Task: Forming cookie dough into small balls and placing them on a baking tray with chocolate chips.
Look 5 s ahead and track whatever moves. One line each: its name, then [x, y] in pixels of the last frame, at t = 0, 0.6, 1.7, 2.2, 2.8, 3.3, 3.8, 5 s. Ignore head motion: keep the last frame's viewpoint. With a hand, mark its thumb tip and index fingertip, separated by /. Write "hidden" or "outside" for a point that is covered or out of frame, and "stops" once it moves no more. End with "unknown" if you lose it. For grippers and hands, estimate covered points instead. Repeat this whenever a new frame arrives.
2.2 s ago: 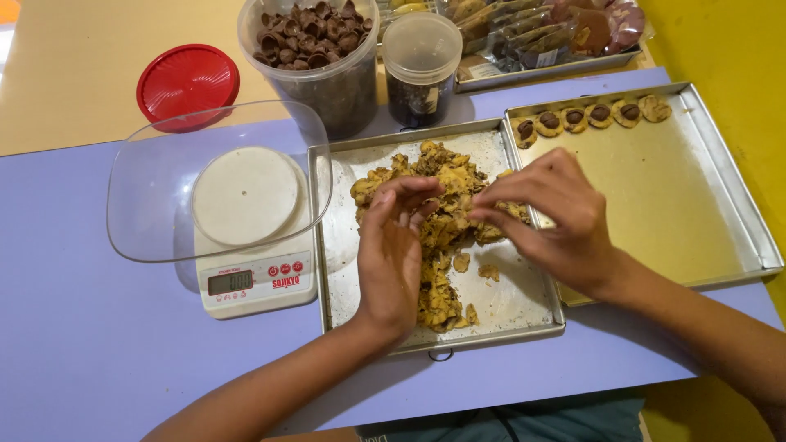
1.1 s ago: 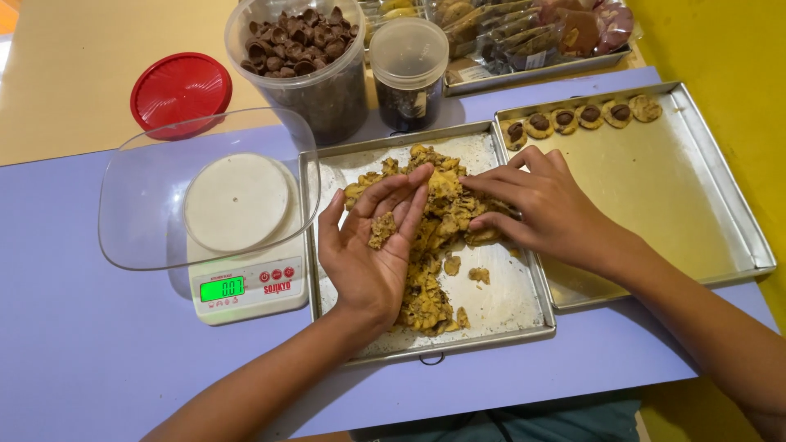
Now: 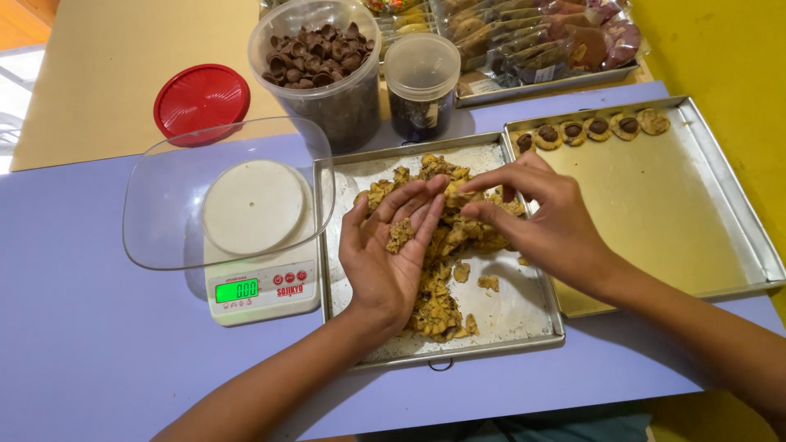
small lump of cookie dough: [398, 236] [400, 237] [402, 237] [402, 237] [402, 239] [401, 235] [400, 231] [398, 252]
left hand: [367, 197]/[419, 185] [372, 197]/[420, 191] [372, 198]/[423, 192] [375, 197]/[423, 191] [374, 199]/[423, 193] [374, 198]/[421, 188] [376, 201]/[438, 190] [371, 195]/[445, 185]
right hand: [464, 216]/[461, 190] [450, 235]/[434, 212] [477, 238]/[467, 214] [494, 232]/[467, 217] [489, 219]/[475, 206] [446, 240]/[447, 222] [407, 271]/[402, 244] [413, 290]/[398, 240]

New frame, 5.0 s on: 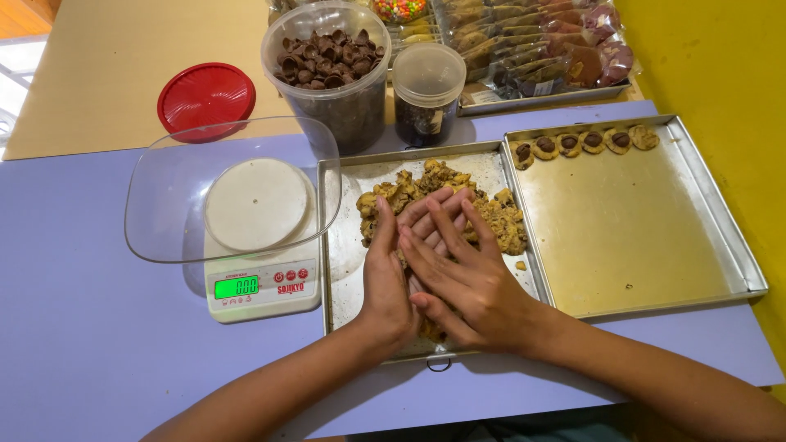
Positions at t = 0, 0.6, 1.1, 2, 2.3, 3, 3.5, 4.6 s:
small lump of cookie dough: [403, 255] [400, 247] [409, 260] hidden hidden hidden [440, 254] [437, 265]
left hand: [379, 199]/[449, 192] [363, 193]/[435, 171] [392, 199]/[453, 186] [381, 195]/[453, 194] [386, 198]/[454, 197] [376, 195]/[457, 187] [382, 197]/[477, 197] [362, 194]/[468, 188]
right hand: [416, 293]/[404, 244] [405, 307]/[409, 235] [417, 277]/[406, 240] [439, 270]/[405, 265] [437, 270]/[416, 266] [426, 287]/[404, 251] [441, 286]/[421, 240] [471, 356]/[425, 283]

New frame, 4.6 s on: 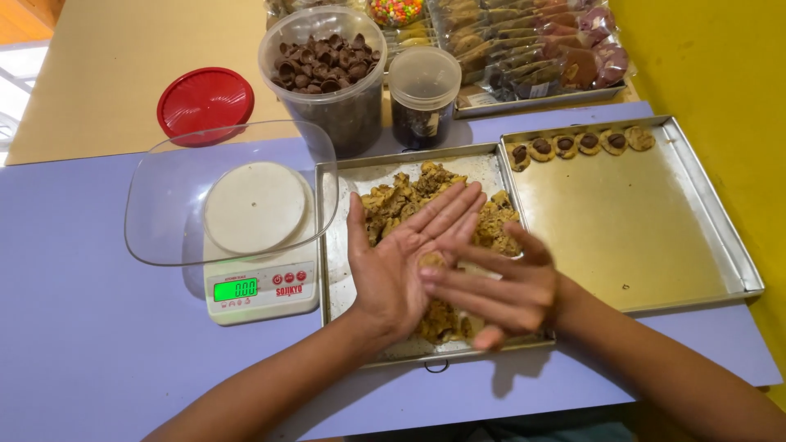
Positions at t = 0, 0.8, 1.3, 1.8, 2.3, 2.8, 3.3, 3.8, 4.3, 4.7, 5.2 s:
small lump of cookie dough: [432, 263] hidden hidden [421, 248] [415, 253] [415, 254] [415, 254] [425, 249] [465, 252] [442, 266] hidden
left hand: [357, 193]/[463, 187] [402, 200]/[467, 193] [413, 209]/[463, 200] [404, 201]/[461, 187] [409, 221]/[464, 198] [396, 217]/[461, 197] [396, 215]/[455, 200] [390, 213]/[459, 201] [387, 212]/[458, 197] [390, 216]/[468, 203] [392, 222]/[467, 206]
right hand: [465, 352]/[420, 280] [446, 366]/[403, 266] [454, 336]/[414, 236] [451, 311]/[418, 241] [436, 311]/[403, 255] [417, 286]/[400, 253] [411, 267]/[415, 248] [433, 252]/[423, 236] [468, 254]/[495, 247] [441, 282]/[430, 255] [415, 285]/[407, 271]

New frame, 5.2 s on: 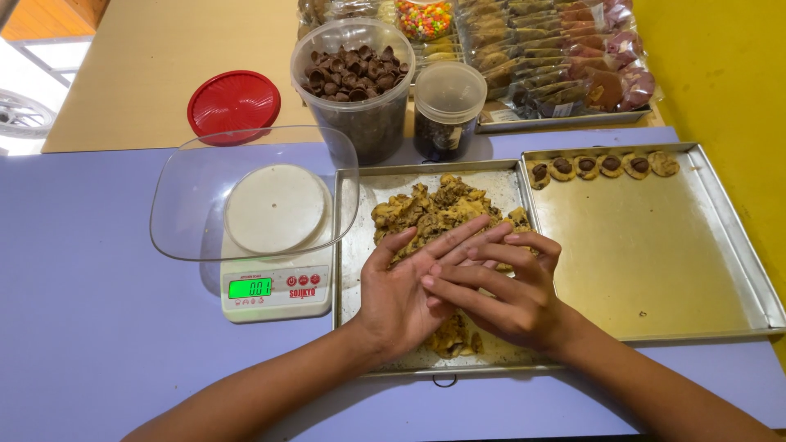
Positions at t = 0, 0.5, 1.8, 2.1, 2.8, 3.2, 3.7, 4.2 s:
small lump of cookie dough: hidden hidden [438, 258] [432, 263] [424, 290] hidden hidden hidden
left hand: [415, 231]/[490, 220] [411, 233]/[479, 217] [420, 236]/[474, 220] [421, 239]/[472, 220] [394, 228]/[443, 233] [371, 235]/[489, 228] [383, 238]/[488, 235] [382, 227]/[497, 231]
right hand: [435, 295]/[427, 281] [433, 355]/[408, 282] [467, 339]/[428, 260] [460, 342]/[426, 264] [446, 254]/[424, 240] [385, 284]/[409, 296] [397, 281]/[423, 302] [393, 253]/[417, 294]

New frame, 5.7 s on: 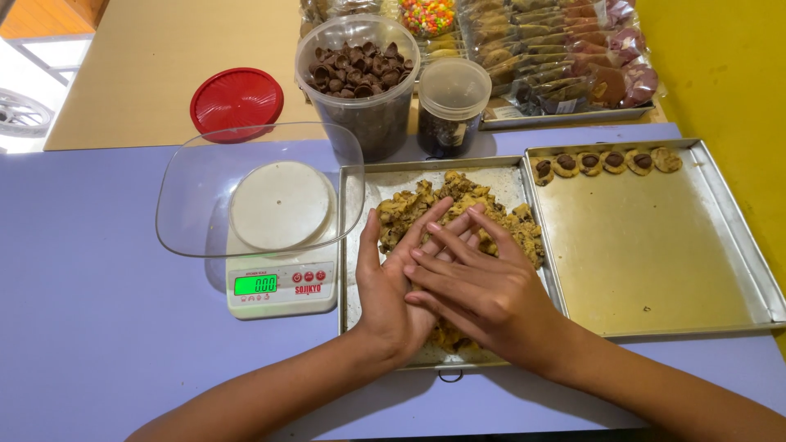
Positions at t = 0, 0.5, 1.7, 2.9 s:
left hand: [375, 213]/[451, 200] [393, 213]/[458, 199] [416, 222]/[483, 211] [451, 277]/[464, 284]
right hand: [415, 297]/[407, 266] [415, 297]/[394, 238] [414, 307]/[391, 201] [373, 201]/[366, 170]

